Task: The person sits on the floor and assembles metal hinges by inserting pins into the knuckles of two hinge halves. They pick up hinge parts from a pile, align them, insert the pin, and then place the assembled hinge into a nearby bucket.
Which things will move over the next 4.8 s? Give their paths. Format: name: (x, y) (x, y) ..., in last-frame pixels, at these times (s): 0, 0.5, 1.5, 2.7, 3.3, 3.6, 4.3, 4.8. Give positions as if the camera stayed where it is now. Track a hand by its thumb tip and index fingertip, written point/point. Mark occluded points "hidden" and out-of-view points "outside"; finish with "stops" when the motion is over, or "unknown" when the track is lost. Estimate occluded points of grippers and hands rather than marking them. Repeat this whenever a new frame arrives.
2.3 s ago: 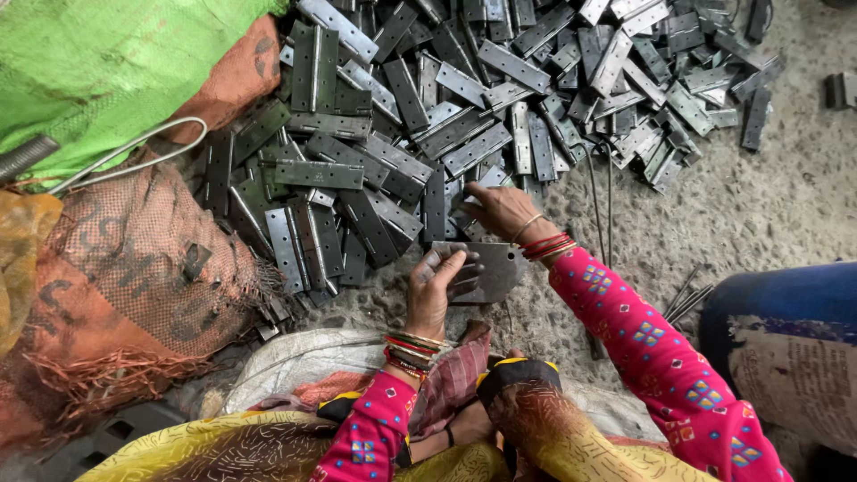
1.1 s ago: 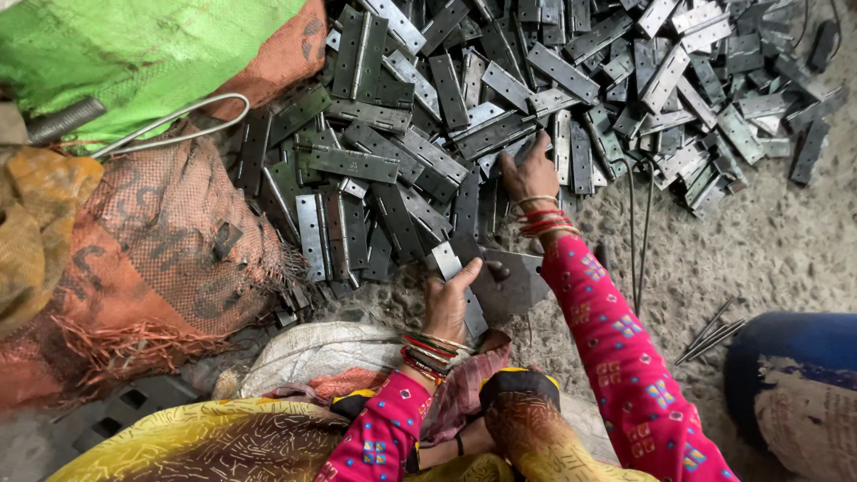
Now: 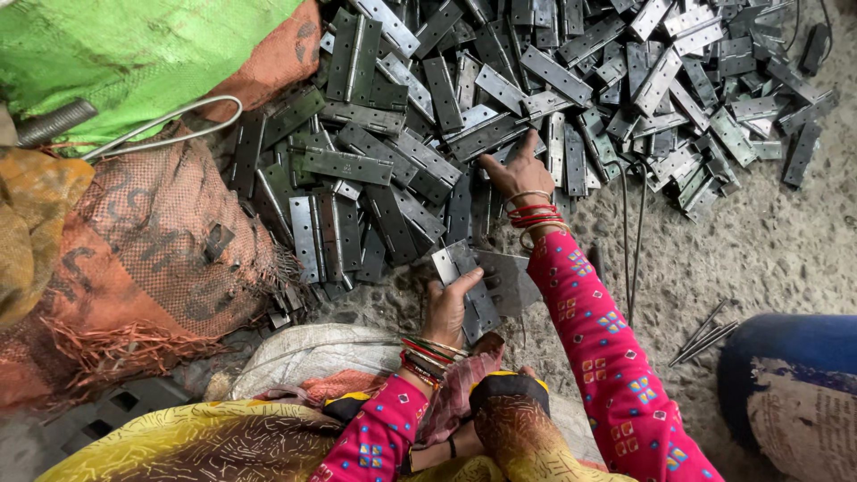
stack of metal hinges: (466, 287) (467, 286) (455, 281) (442, 279) (442, 279) (438, 284) (452, 282) (439, 283)
metal hinge: hidden (526, 176) (530, 263) hidden hidden hidden hidden hidden
metal hinge: hidden (471, 201) (471, 201) (470, 196) (467, 200) (522, 226) hidden hidden
left hand: (476, 272)/(468, 273) (481, 273)/(482, 275) (474, 264)/(471, 262) (446, 268)/(433, 276) (446, 265)/(428, 274) (444, 263)/(421, 280) (451, 253)/(465, 255) (448, 262)/(445, 253)
right hand: (483, 158)/(539, 131) (514, 202)/(542, 181) (529, 287)/(516, 283) (455, 214)/(478, 204) (467, 201)/(473, 203) (529, 229)/(534, 230) (506, 249)/(510, 245) (459, 216)/(491, 209)

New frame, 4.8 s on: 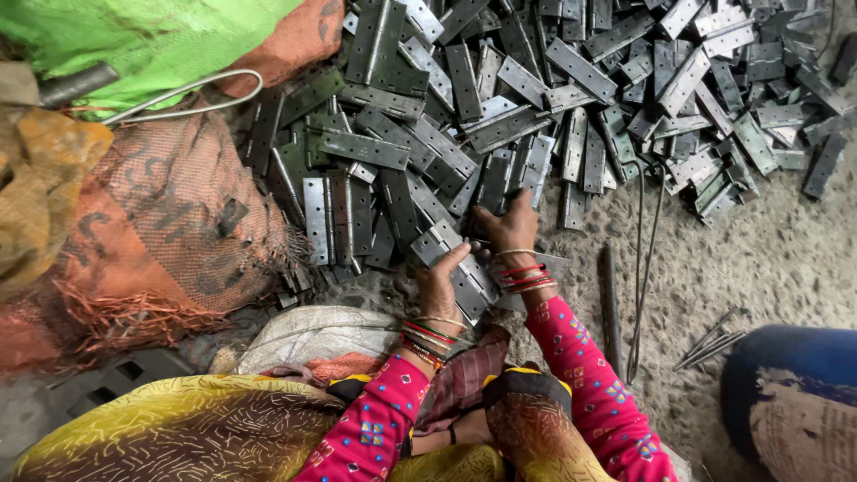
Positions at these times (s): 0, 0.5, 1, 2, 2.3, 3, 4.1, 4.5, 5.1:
stack of metal hinges: (455, 272) (456, 270) (457, 271) (468, 274) (476, 276) (469, 276) (477, 280) (471, 277) (479, 285)
metal hinge: (494, 183) (513, 198) (545, 276) (540, 260) hidden hidden hidden hidden hidden
metal hinge: hidden hidden (503, 213) (503, 213) (503, 213) (624, 254) hidden hidden hidden
left hand: (465, 251)/(463, 242) (467, 249)/(471, 245) (470, 248)/(463, 242) (468, 244)/(460, 281) (486, 263)/(479, 249) (474, 264)/(471, 256) (487, 265)/(484, 256) (479, 260)/(477, 252) (488, 264)/(489, 258)
right hand: (478, 207)/(510, 202) (527, 212)/(531, 217) (558, 278)/(553, 286) (554, 268)/(555, 267) (532, 239)/(544, 235) (620, 246)/(640, 238) (528, 203)/(537, 199) (524, 191)/(535, 191) (551, 267)/(545, 268)

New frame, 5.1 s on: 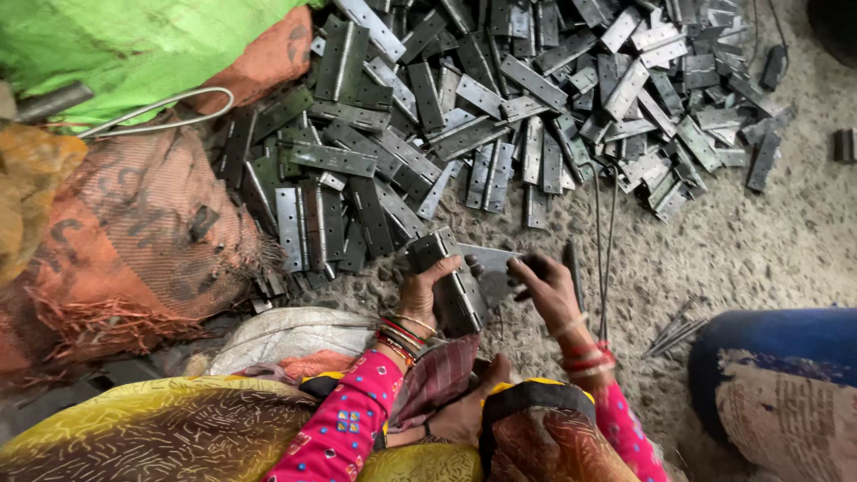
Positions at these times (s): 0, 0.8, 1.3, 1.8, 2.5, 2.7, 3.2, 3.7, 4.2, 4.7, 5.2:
stack of metal hinges: (449, 281) (447, 276) (466, 283) (520, 275) stops
metal rod: (572, 272) (572, 272) (572, 272) (586, 289) (509, 287) (570, 263) (601, 248) (537, 261) (548, 261) (581, 257) (541, 272)
metal hinge: (490, 175) (503, 191) hidden hidden hidden hidden hidden hidden hidden hidden hidden
left hand: (455, 260)/(456, 255) (443, 253)/(453, 254) (482, 264)/(475, 257) (540, 291)/(521, 249) (538, 300)/(520, 254) (538, 295)/(523, 255) (534, 291)/(521, 253) (538, 294)/(522, 255) (537, 295)/(523, 253) (536, 295)/(524, 253) (539, 297)/(527, 259)
right hand: (517, 262)/(513, 263) (524, 210)/(524, 206) (509, 327)/(529, 285) (584, 333)/(601, 340) (541, 337)/(548, 335) (598, 340)/(593, 328) (602, 339)/(592, 331) (562, 335)/(555, 335) (569, 331)/(563, 331) (586, 329)/(571, 331) (565, 332)/(563, 335)

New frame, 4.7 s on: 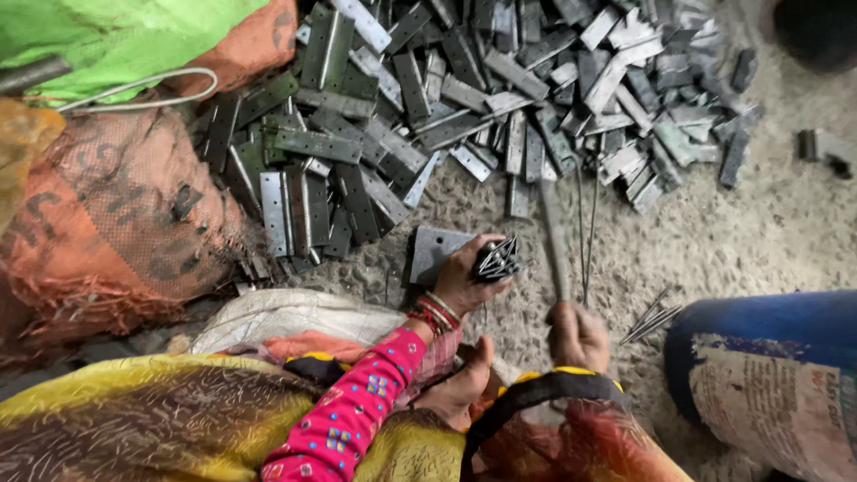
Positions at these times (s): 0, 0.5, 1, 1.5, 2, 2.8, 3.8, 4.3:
stack of metal hinges: (497, 258) (497, 263) (500, 254) (468, 253) (503, 267) outside hidden hidden
metal rod: (554, 244) (517, 259) (546, 248) (541, 273) stops
left hand: (513, 277)/(501, 236) (515, 280)/(504, 243) (515, 277)/(506, 239) (490, 246)/(485, 237) (515, 256)/(522, 251) (459, 233)/(465, 228) (330, 196)/(337, 195) (356, 196)/(355, 189)
right hand: (559, 309)/(546, 312) (540, 312)/(538, 316) (559, 302)/(544, 316) (546, 308)/(556, 298) (519, 299)/(509, 274) outside (563, 85)/(560, 86) (386, 206)/(403, 191)

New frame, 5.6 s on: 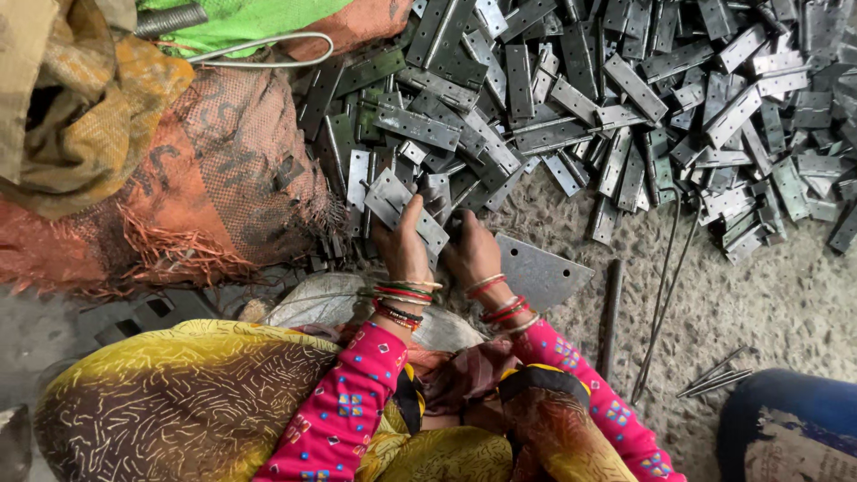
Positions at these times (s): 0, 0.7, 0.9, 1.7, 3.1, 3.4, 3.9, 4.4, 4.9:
stack of metal hinges: (406, 214) (431, 221) (433, 222) (477, 232) (470, 247) (479, 253) (476, 250) (460, 247) (460, 250)
metal hinge: (458, 208) (509, 270) (508, 267) hidden hidden hidden hidden hidden hidden
metal hinge: hidden hidden hidden hidden (537, 262) (514, 267) hidden hidden hidden
metal hinge: hidden hidden hidden hidden (447, 121) (447, 121) (447, 121) (446, 114) (575, 180)
left hand: (415, 200)/(397, 186) (434, 203)/(425, 205) (440, 206)/(429, 207) (473, 217)/(478, 210) (499, 242)/(493, 240) (503, 253)/(477, 270) (489, 230)/(496, 238) (471, 230)/(473, 231) (472, 234)/(467, 252)
right hand: (443, 237)/(456, 219) (522, 287)/(536, 251) (511, 288)/(527, 253) (534, 182)/(535, 188) (535, 283)/(522, 276) (530, 286)/(520, 271) (505, 255)/(509, 234) (461, 147)/(475, 122) (582, 229)/(589, 209)

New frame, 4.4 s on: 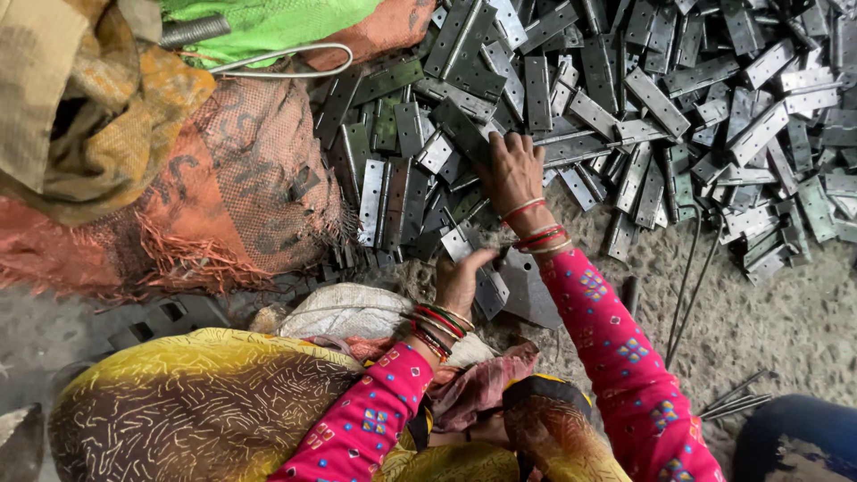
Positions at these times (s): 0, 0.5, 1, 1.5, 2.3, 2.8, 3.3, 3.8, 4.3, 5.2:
metal rod: (631, 295) (631, 295) (631, 295) (631, 295) (631, 295) (631, 295) (631, 295) (631, 314) (632, 329) outside
stack of metal hinges: (475, 268) (474, 271) (472, 275) (484, 270) (480, 270) (487, 268) (480, 267) (485, 270) (516, 292) (586, 306)
metal hinge: (465, 134) (599, 212) (555, 284) (562, 259) hidden hidden hidden hidden hidden hidden
metal hinge: hidden hidden hidden hidden hidden (509, 198) (501, 191) (559, 237) hidden hidden
left hand: (487, 252)/(488, 252) (487, 255)/(482, 273) (489, 252)/(463, 248) (505, 248)/(482, 273) (501, 256)/(494, 258) (494, 251)/(491, 243) (493, 251)/(485, 239) (488, 240)/(484, 240) (537, 281)/(526, 271) (597, 326)/(594, 285)
right hand: (478, 166)/(493, 141) (602, 258)/(609, 237) (550, 317)/(574, 282) (574, 286)/(570, 267) (514, 193)/(525, 186) (560, 244)/(553, 241) (502, 191)/(503, 201) (568, 242)/(564, 236) (606, 332)/(620, 331) outside/(842, 434)

